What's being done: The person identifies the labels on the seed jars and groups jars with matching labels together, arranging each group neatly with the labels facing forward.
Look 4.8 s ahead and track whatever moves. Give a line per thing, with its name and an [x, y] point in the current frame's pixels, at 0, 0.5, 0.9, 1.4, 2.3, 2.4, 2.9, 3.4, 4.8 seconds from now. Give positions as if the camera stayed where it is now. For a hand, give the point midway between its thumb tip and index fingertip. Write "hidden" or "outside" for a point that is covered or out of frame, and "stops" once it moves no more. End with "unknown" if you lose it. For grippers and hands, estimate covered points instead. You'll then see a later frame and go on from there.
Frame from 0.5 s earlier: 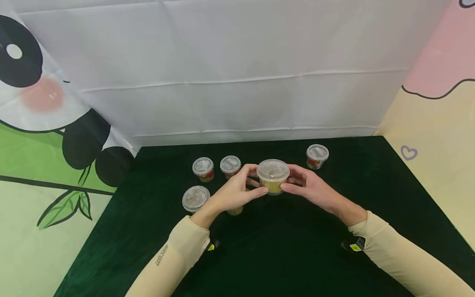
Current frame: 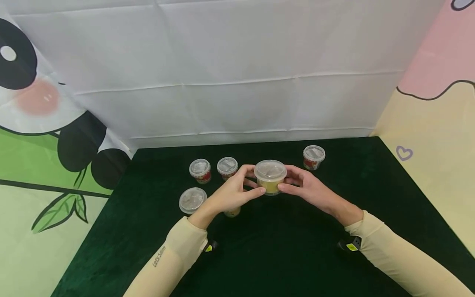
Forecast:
large seed jar with yellow label: [270, 177] [272, 176] [273, 175] [273, 175] [272, 175] [272, 175] [272, 175] [270, 174] [267, 186]
right hand: [272, 176] [272, 176] [274, 174] [275, 171] [275, 168] [275, 168] [276, 169] [276, 168] [269, 180]

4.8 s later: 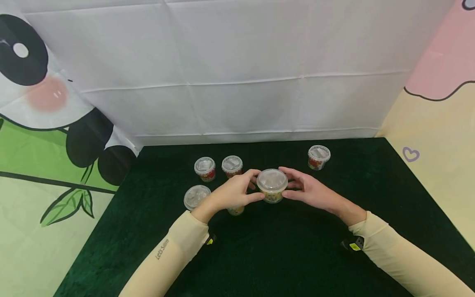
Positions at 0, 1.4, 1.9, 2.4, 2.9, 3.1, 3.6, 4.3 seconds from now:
large seed jar with yellow label: [272, 185] [269, 198] stops
left hand: [257, 184] [255, 193] [256, 196] [256, 196] [258, 197] [266, 192] [300, 172] [308, 166]
right hand: [274, 179] [270, 192] [269, 193] [269, 195] [271, 192] [279, 182] [315, 150] [322, 150]

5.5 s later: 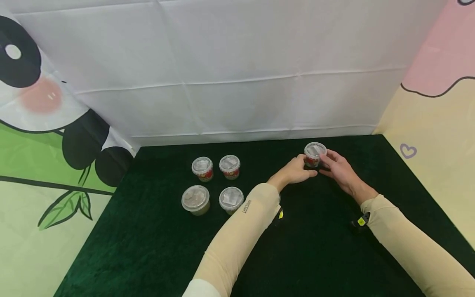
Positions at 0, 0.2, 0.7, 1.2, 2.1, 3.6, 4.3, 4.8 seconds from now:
small seed jar with red label: [314, 154] [313, 152] [300, 150] [281, 153] [261, 169] [262, 173] stops
left hand: [304, 163] [303, 162] [287, 163] [267, 164] [247, 173] [250, 170] stops
right hand: [314, 150] [313, 149] [299, 151] [280, 155] [262, 169] [264, 168] stops

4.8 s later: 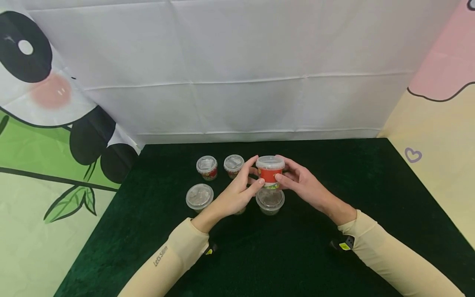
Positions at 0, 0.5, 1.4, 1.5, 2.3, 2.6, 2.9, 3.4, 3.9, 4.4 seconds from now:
small seed jar with red label: [270, 171] [269, 172] [269, 171] [269, 171] [270, 171] [270, 170] [270, 169] [270, 165] [270, 165] [267, 162]
left hand: [254, 167] [256, 170] [253, 165] [253, 165] [254, 165] [254, 164] [254, 163] [255, 159] [256, 158] [254, 155]
right hand: [269, 165] [269, 165] [272, 163] [272, 163] [273, 162] [273, 161] [273, 160] [272, 158] [273, 158] [271, 151]

